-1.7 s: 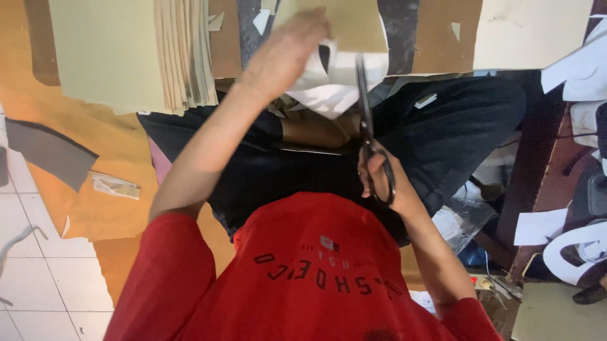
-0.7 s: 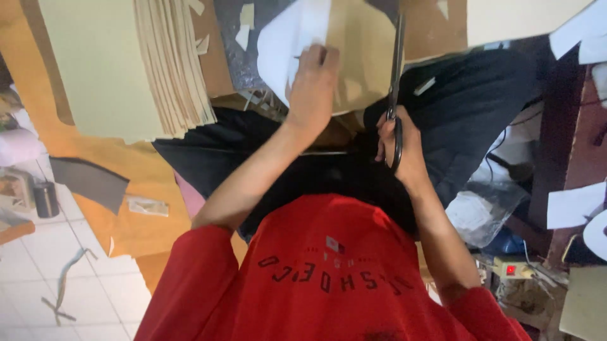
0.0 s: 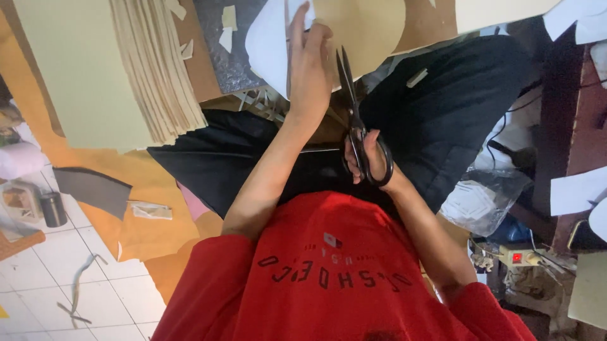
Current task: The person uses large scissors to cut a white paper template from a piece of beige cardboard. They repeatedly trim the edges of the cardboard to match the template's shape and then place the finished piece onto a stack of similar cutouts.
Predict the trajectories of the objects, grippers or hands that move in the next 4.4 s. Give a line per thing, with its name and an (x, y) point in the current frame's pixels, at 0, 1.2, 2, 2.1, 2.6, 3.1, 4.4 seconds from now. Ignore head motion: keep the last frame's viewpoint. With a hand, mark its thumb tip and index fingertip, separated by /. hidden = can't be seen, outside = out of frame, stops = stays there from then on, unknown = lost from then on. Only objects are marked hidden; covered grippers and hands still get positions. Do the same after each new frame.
large black scissors: (357, 121) (366, 93) (390, 62) (392, 56) (402, 37) outside hidden
beige and white cutout: (327, 38) (327, 37) (325, 30) (323, 31) (321, 30) (321, 31) outside
left hand: (323, 48)/(330, 43) (317, 43)/(323, 44) (313, 43)/(319, 41) (314, 41)/(320, 41) (310, 47)/(317, 44) (368, 118)/(367, 113) outside
right hand: (375, 136)/(348, 155) (391, 101)/(371, 136) (412, 63)/(406, 101) (417, 50)/(412, 93) (407, 32)/(432, 59) outside outside

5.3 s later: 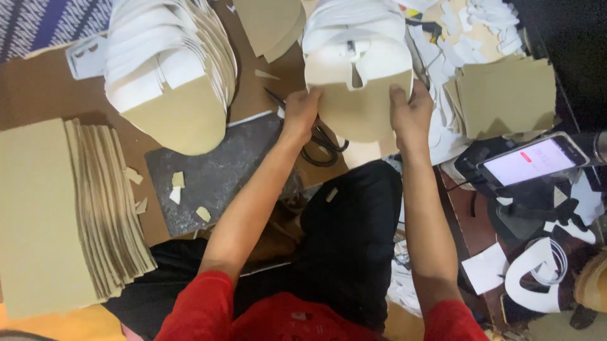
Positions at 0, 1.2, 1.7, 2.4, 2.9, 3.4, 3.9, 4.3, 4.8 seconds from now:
large black scissors: (302, 123) (302, 123) (302, 123) (307, 141) (303, 205) (270, 231) (272, 213) (255, 187) (287, 184)
beige and white cutout: (359, 87) (353, 64) (340, 70) (334, 133) (334, 133) (334, 133) (334, 133) (334, 133) hidden
beige and white cutout: (169, 93) (169, 93) (169, 93) (157, 118) (203, 214) (193, 225) (193, 225) (201, 219) (228, 203)
left hand: (316, 88)/(321, 101) (347, 86)/(344, 60) (279, 120)/(271, 97) (122, 134)/(123, 132) (240, 184)/(244, 188) (251, 204)/(254, 202) (153, 239)/(147, 264) (152, 261)/(174, 238) (225, 195)/(224, 198)
right hand: (394, 84)/(393, 77) (380, 59)/(393, 50) (340, 103)/(349, 88) (301, 159)/(320, 163) (297, 229)/(307, 224) (267, 249)/(274, 244) (259, 217)/(272, 217) (241, 198)/(260, 189) (276, 203)/(290, 199)

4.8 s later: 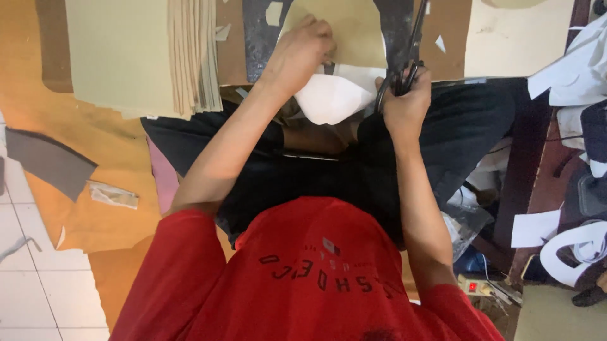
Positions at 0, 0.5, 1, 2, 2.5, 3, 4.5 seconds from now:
large black scissors: (410, 59) (403, 50) (351, 20) (359, 27) (366, 114) (360, 111) (333, 117)
left hand: (326, 51)/(325, 54) (309, 43)/(326, 53) (326, 46)/(326, 54) (325, 51)/(329, 48) (333, 46)/(336, 47) (332, 52)/(334, 49) (318, 68)/(311, 57)
right hand: (380, 81)/(403, 79) (389, 80)/(403, 75) (351, 57)/(372, 39) (348, 54)/(374, 47) (384, 113)/(360, 152) (371, 113)/(351, 147) (328, 127)/(334, 154)

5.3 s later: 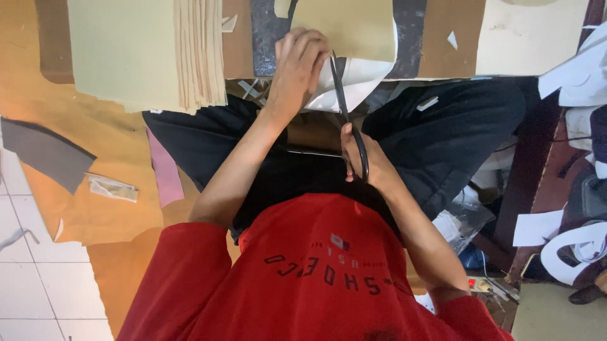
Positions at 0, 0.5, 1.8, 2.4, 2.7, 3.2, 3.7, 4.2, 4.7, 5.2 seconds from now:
large black scissors: (344, 114) (343, 113) (419, 73) (376, 118) (372, 110) (376, 113) (385, 95) (397, 95) (457, 17) (452, 3)
beige and white cutout: (341, 53) (341, 54) (343, 28) (357, 46) (360, 45) (363, 45) (364, 44) (360, 43) (360, 43) (354, 44)
small white scrap: hidden hidden hidden hidden hidden hidden hidden (340, 11) outside hidden
left hand: (329, 54)/(325, 53) (325, 56)/(325, 54) (326, 2)/(342, 5) (358, 33)/(363, 36) (359, 40)/(363, 49) (356, 32)/(365, 41) (357, 35)/(362, 49) (342, 1)/(346, 8) outside (317, 26)/(292, 1)
right hand: (342, 123)/(349, 164) (336, 122)/(342, 148) (435, 92)/(393, 99) (416, 121)/(366, 153) (411, 116)/(365, 141) (409, 119)/(372, 147) (430, 92)/(388, 128) (425, 100)/(398, 133) (454, 43)/(482, 21) (336, 74)/(351, 12)

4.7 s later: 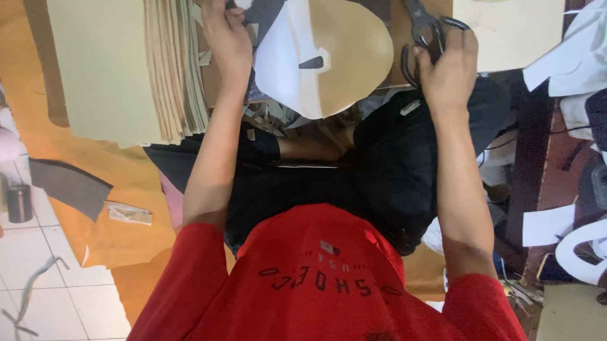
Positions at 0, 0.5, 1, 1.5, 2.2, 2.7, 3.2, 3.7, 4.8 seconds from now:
large black scissors: (422, 21) (415, 9) (415, 9) (415, 9) (415, 9) (415, 9) (415, 9) (415, 9) (416, 32)
beige and white cutout: (324, 60) (316, 63) (315, 61) (305, 48) outside outside outside outside outside
left hand: (227, 11)/outside (279, 51)/(254, 31) (269, 43)/(234, 18) (343, 142)/(311, 54) outside outside outside outside outside
right hand: (420, 48)/(442, 24) (297, 94)/(307, 34) (304, 141)/(316, 63) (305, 115)/(298, 90) (582, 17)/outside outside outside (395, 106)/(389, 98) (422, 74)/(432, 55)

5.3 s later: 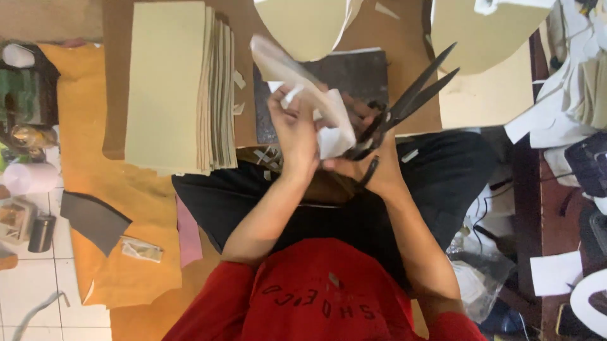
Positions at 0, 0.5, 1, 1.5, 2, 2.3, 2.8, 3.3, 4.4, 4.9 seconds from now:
large black scissors: (387, 121) (385, 109) (384, 146) (370, 160) (365, 158) (365, 158) (353, 165) (347, 160) (388, 117) (362, 157)
beige and white cutout: (305, 97) (342, 116) (345, 116) (347, 114) (345, 116) (345, 118) (343, 118) (342, 117) (333, 117) (331, 114)
left hand: (306, 100)/(287, 89) (322, 120)/(333, 113) (333, 115)/(337, 109) (342, 112)/(346, 110) (339, 115)/(342, 112) (337, 124)/(332, 110) (332, 117)/(331, 111) (332, 123)/(329, 122) (324, 91)/(327, 97) (328, 117)/(325, 118)
right hand: (313, 161)/(348, 113) (369, 118)/(380, 107) (380, 164)/(376, 170) (374, 161)/(366, 190) (363, 158)/(366, 189) (362, 165)/(368, 191) (353, 166)/(357, 201) (337, 169)/(345, 188) (355, 125)/(373, 106) (357, 172)/(352, 177)

